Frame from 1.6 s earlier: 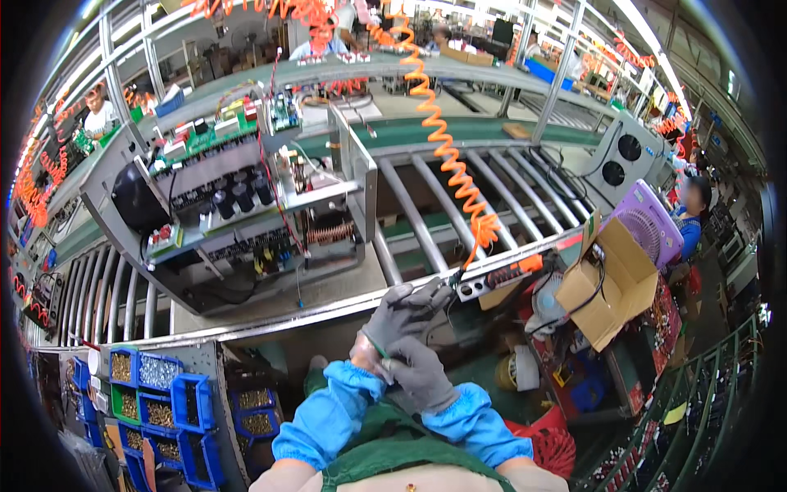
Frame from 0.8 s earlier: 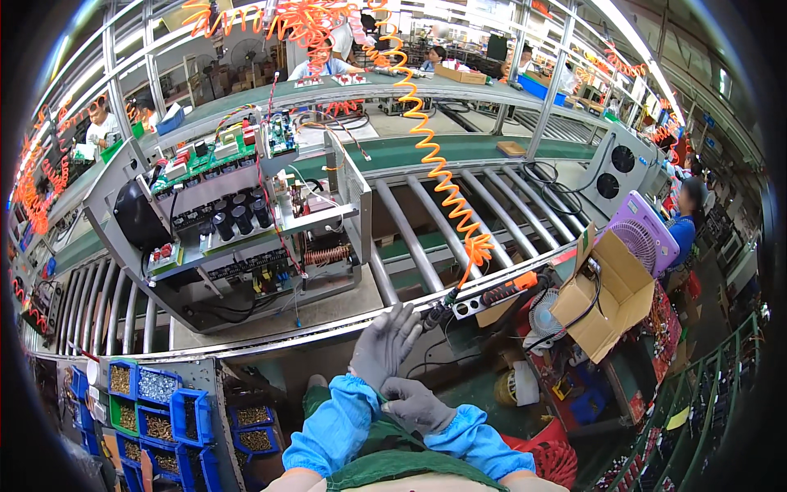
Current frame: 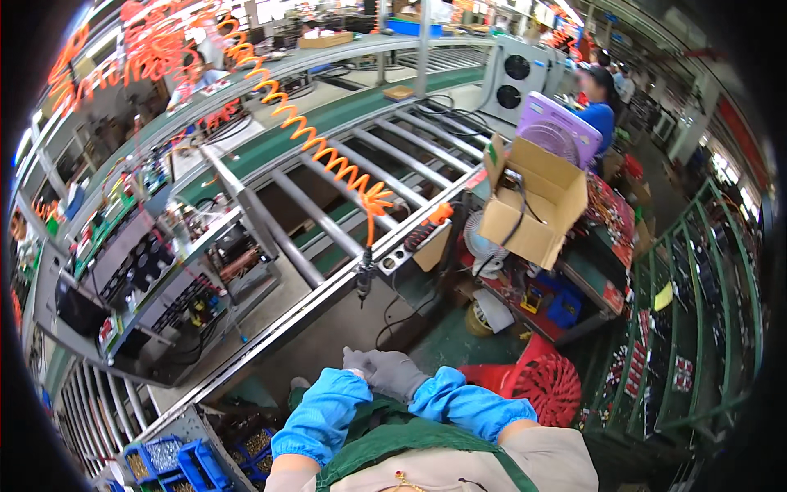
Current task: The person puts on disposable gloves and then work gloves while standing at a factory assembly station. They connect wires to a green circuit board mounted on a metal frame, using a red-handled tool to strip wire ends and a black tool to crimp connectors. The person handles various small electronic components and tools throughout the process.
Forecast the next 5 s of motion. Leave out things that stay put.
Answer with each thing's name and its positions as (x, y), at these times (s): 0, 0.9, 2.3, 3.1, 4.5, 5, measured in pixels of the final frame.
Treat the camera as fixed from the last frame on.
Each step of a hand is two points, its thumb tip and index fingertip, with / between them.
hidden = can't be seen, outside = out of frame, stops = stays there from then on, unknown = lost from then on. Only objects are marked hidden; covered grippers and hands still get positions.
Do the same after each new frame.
metal chassis with green circuit board: (154, 273) (154, 273) (154, 273) (141, 264) (137, 267) (126, 265)
left hand: (386, 372)/(376, 360) (301, 486)/(304, 480) (245, 461)/(240, 442) (66, 370)/(59, 367) (62, 359)/(53, 369) (60, 338)/(52, 341)
right hand: (362, 373)/(366, 364) (370, 388)/(365, 379) (296, 449)/(298, 441) (262, 180)/(274, 176) (231, 206)/(232, 187) (231, 198)/(227, 173)

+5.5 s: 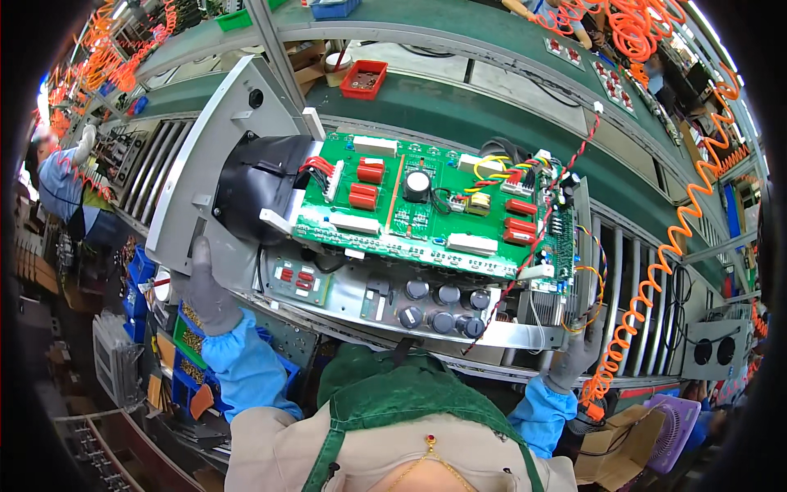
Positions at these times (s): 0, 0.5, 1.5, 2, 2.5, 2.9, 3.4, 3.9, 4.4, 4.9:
metal chassis with green circuit board: (387, 240) (392, 198) (405, 180) stops
red and black twisted wire: (541, 234) (541, 234) (541, 234) (540, 198) (537, 209) (537, 209) (537, 209) (545, 184) (493, 148) (509, 199)
black cable with white connector: (259, 268) (259, 268) (288, 240) (292, 255) (287, 255) (280, 239) stops
multicolored wire bundle with white connector: (507, 169) (507, 169) (507, 169) (507, 169) (507, 169) (507, 169) (523, 138) (536, 112) (538, 126) (540, 140)
left hand: (199, 240)/(186, 230) (195, 182)/(212, 195) (276, 250)/(279, 242) (295, 291)/(289, 277) (253, 282)/(286, 275) (300, 274)/(329, 246) (535, 161)/(546, 137) (509, 112)/(515, 103) (525, 142)/(526, 133) (532, 150)/(540, 132)
right hand: (580, 319)/(590, 307) (570, 310)/(578, 301) (568, 305)/(573, 300) (514, 255)/(524, 243) (560, 239)/(557, 224) (543, 120)/(540, 104) (543, 146)/(536, 123) (552, 175)/(542, 160) (547, 122)/(543, 108) (542, 161)/(532, 139)

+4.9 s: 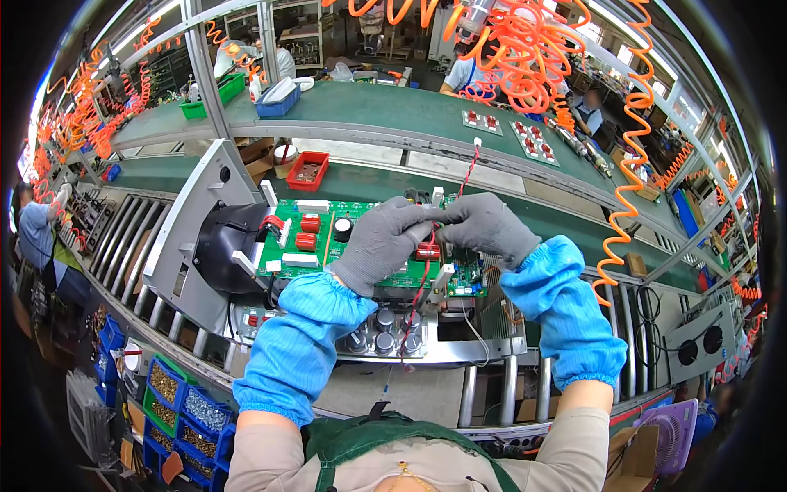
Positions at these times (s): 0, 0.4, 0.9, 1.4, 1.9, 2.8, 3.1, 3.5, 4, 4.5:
multicolored wire bundle with white connector: (435, 220) (439, 230) (445, 223) (445, 237) (444, 224) stops
right hand: (444, 238)/(437, 218) (456, 244)/(452, 235) (451, 236)/(455, 225) (454, 233)/(437, 259) (456, 241)/(461, 240) (447, 237)/(451, 227) (454, 239)/(459, 230) (455, 236)/(467, 230) stops

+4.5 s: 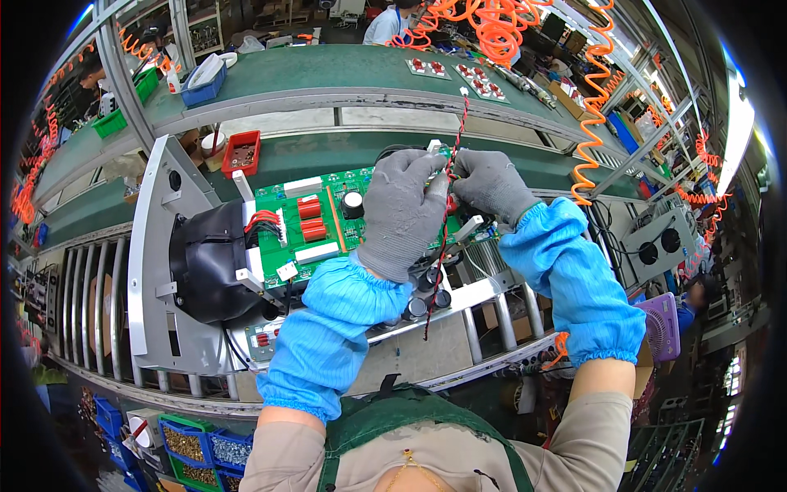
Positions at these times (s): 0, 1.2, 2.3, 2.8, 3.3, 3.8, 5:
multicolored wire bundle with white connector: (445, 175) (446, 182) (406, 165) (392, 170) (379, 175) (385, 167) hidden
left hand: (442, 180)/(440, 162) (442, 190)/(441, 171) (440, 203)/(442, 192) (433, 191)/(428, 184) (438, 198)/(434, 194) (446, 185)/(441, 174) (249, 456)/(248, 449)
right hand: (455, 187)/(461, 177) (459, 197)/(462, 190) (456, 199)/(455, 190) (491, 184)/(490, 167) (476, 216)/(477, 184) (469, 205)/(472, 178) (265, 416)/(265, 405)

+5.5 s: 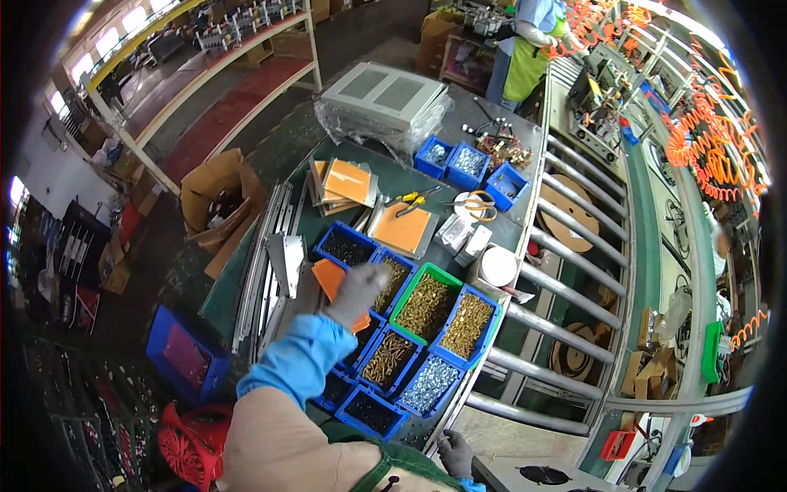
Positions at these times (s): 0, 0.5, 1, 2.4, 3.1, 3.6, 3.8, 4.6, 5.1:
left hand: (388, 277)/(390, 274) (334, 277)/(330, 269) (436, 340)/(442, 322) (509, 476)/(526, 446) unknown
right hand: (440, 438)/(446, 433) (436, 442)/(440, 439) (433, 464)/(438, 460) outside (418, 490)/(418, 486) outside/(428, 488) (414, 489)/(417, 482) (360, 425)/(380, 407) (254, 362)/(258, 345)

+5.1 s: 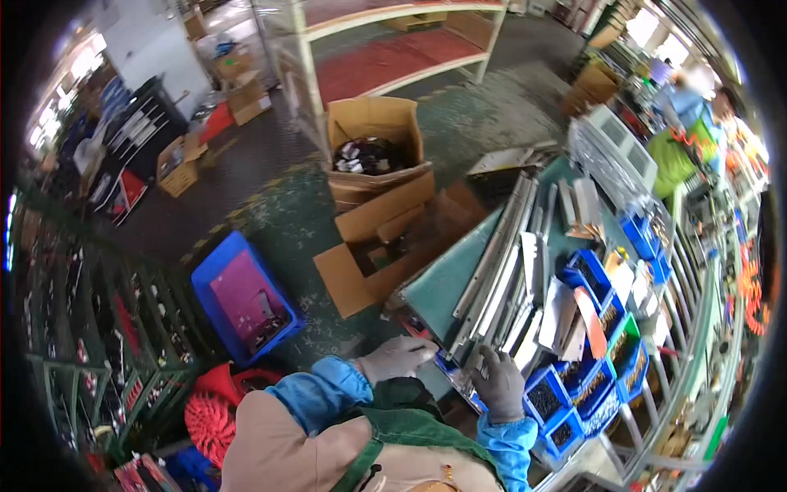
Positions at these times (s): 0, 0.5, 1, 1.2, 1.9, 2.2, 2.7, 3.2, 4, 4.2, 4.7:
left hand: (431, 355)/(435, 353) (443, 359)/(425, 355) (445, 359)/(431, 357) (435, 368)/(425, 360) (340, 283)/(341, 286) (343, 278)/(344, 281) (362, 284)/(359, 288) (335, 281)/(333, 279) (350, 172)/(350, 167) (337, 188)/(338, 179) (341, 170)/(340, 170)
right hand: (473, 370)/(484, 349) (466, 391)/(474, 371) (465, 388)/(472, 370) (469, 385)/(477, 370) (448, 316)/(459, 311) (451, 311)/(461, 304) (452, 318)/(461, 311) (407, 270)/(414, 253) (440, 283)/(447, 274) (439, 285)/(444, 276) (440, 292)/(445, 282)

